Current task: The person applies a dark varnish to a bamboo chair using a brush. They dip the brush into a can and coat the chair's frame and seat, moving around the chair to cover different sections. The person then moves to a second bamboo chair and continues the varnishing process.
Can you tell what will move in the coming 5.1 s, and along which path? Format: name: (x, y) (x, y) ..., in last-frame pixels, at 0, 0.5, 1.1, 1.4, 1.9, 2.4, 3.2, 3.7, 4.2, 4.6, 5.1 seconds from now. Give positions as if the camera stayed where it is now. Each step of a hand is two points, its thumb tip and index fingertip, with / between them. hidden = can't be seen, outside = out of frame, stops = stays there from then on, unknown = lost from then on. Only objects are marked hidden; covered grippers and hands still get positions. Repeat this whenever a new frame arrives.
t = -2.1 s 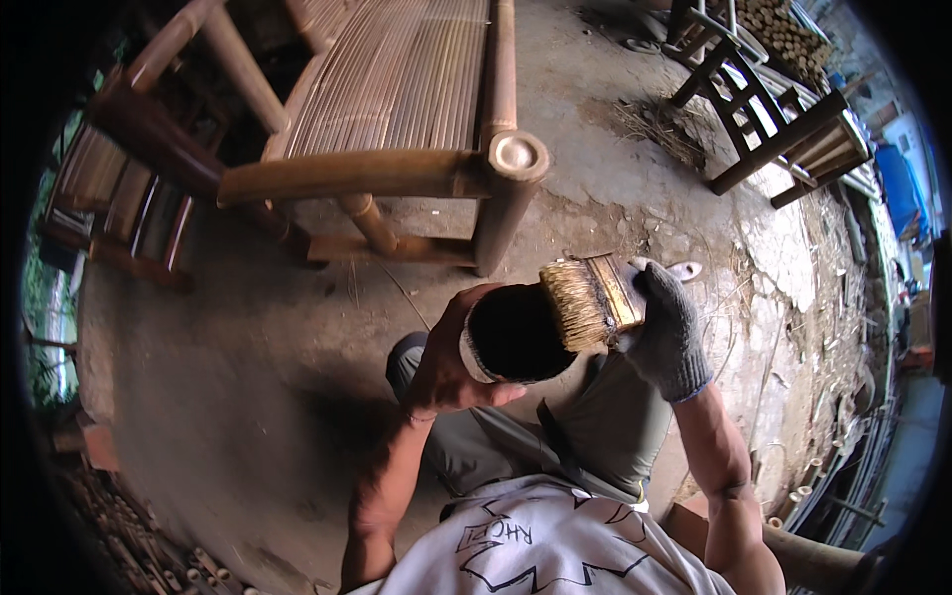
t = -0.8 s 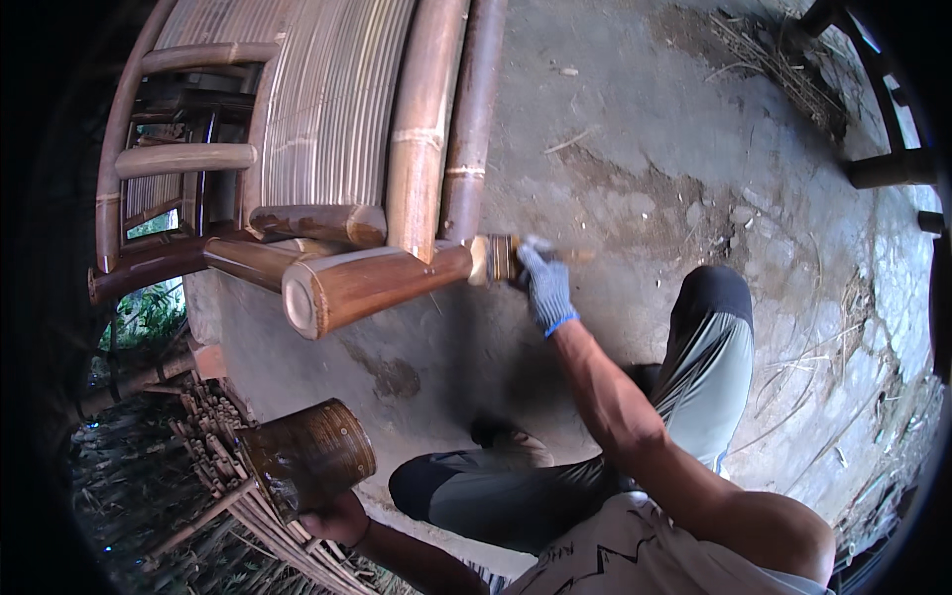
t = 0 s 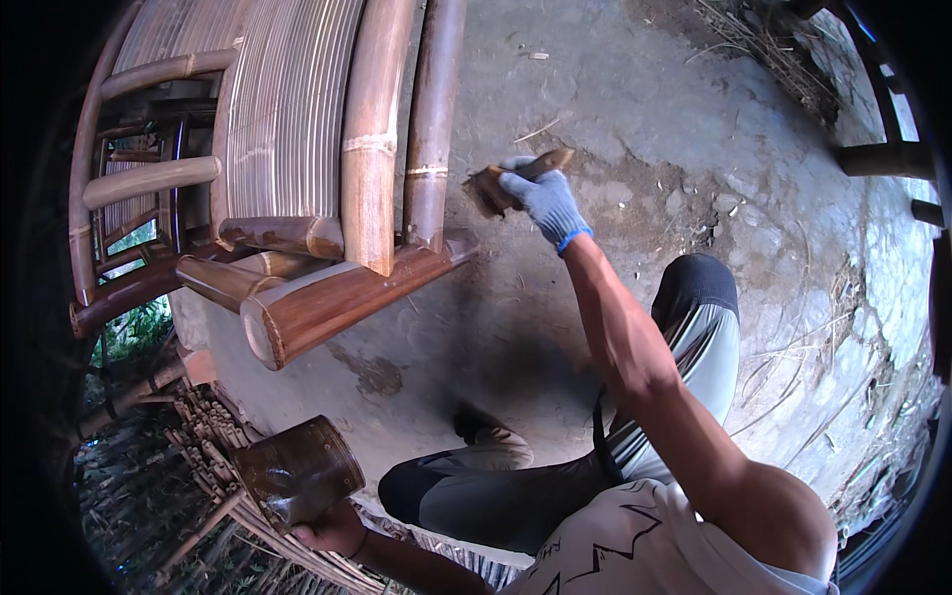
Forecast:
brown varnish can: (297, 473) (316, 508) (308, 537) (315, 515) (327, 465) (311, 457) (307, 452) (290, 445) (283, 456) (336, 523) (296, 505)
wooden-handled paintbrush: (513, 180) (491, 264) (514, 223) (477, 298) (450, 293) (246, 351) (228, 294) (302, 157) (247, 236) (179, 257) (274, 227)
left hand: (290, 531)/(286, 491) (318, 564)/(295, 523) (316, 592)/(290, 547) (317, 569)/(293, 530) (329, 504)/(303, 473) (323, 491)/(299, 449) (318, 488)/(296, 450) (301, 483)/(278, 450) (295, 501)/(285, 485) (352, 575)/(340, 563) (304, 575)/(298, 549)
right hand: (506, 175)/(504, 171) (483, 257)/(483, 248) (505, 224)/(509, 212) (484, 283)/(482, 282) (447, 284)/(455, 253) (249, 350)/(228, 347) (197, 297)/(207, 253) (256, 126)/(285, 116) (239, 239)/(238, 244) (180, 259)/(179, 256) (262, 234)/(268, 241)

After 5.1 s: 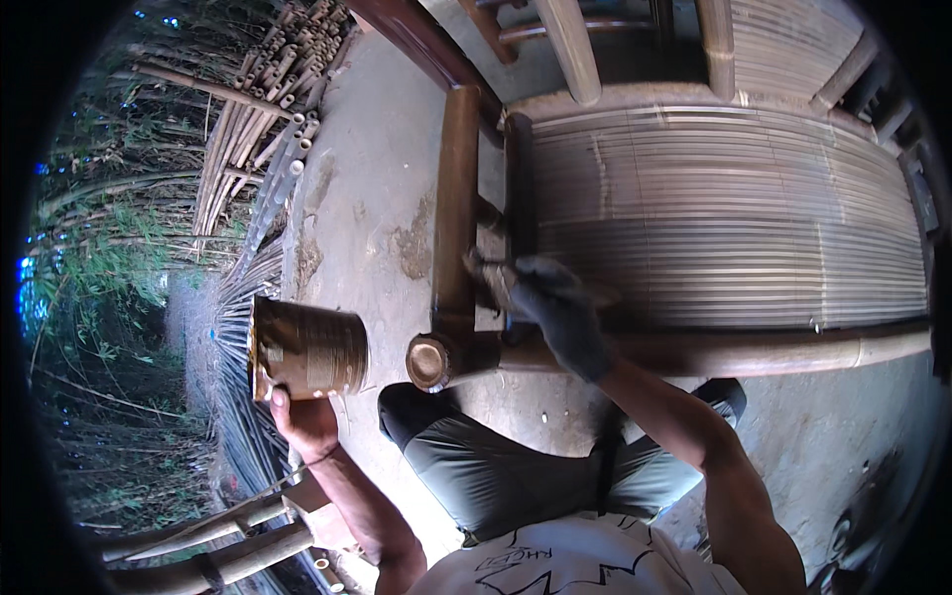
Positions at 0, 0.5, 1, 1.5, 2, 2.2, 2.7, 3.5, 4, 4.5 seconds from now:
brown varnish can: (306, 351) (323, 293) (337, 280) (352, 269) (358, 270) (354, 279) (357, 269) (349, 269) stops
wooden-handled paintbrush: (524, 287) (518, 368) (540, 365) (512, 270) (529, 227) (536, 207) (536, 195) (434, 28) (545, 99) (529, 160)
left hand: (272, 401)/(271, 358) (284, 333)/(288, 293) (298, 313)/(303, 277) (313, 298)/(319, 264) (320, 304)/(323, 270) (322, 307)/(324, 271) (343, 298)/(333, 267) (338, 301)/(329, 270) (332, 306)/(325, 274) (328, 306)/(325, 274)
right hand: (515, 281)/(511, 272) (512, 374)/(509, 352) (531, 356)/(535, 335) (492, 289)/(502, 286) (518, 216)/(516, 215) (524, 192)/(521, 189) (522, 183)/(523, 173) (431, 43)/(415, 30) (539, 87)/(540, 77) (525, 175)/(519, 165)

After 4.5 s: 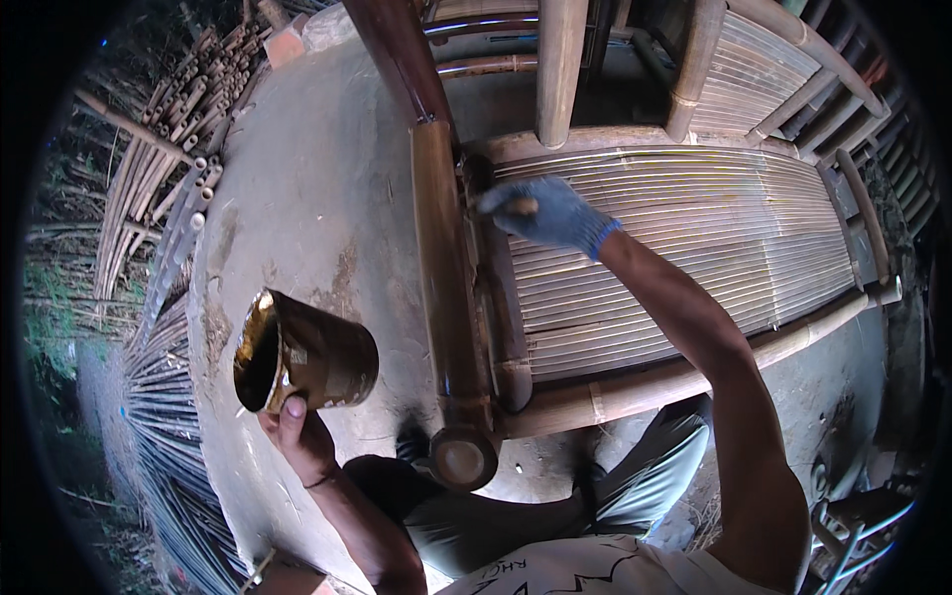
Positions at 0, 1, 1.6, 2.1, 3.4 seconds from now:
brown varnish can: (305, 354) (305, 351) (308, 353) (308, 352) (284, 442)
wooden-handled paintbrush: (503, 204) (559, 375) (473, 141) (494, 177) (544, 435)
left hand: (292, 403)/(271, 357) (294, 398)/(268, 353) (295, 400)/(269, 351) (284, 396)/(261, 348) (269, 484)/(242, 441)
right hand: (499, 221)/(490, 209) (566, 387)/(551, 381) (479, 150)/(474, 140) (500, 180)/(494, 167) (547, 426)/(539, 417)

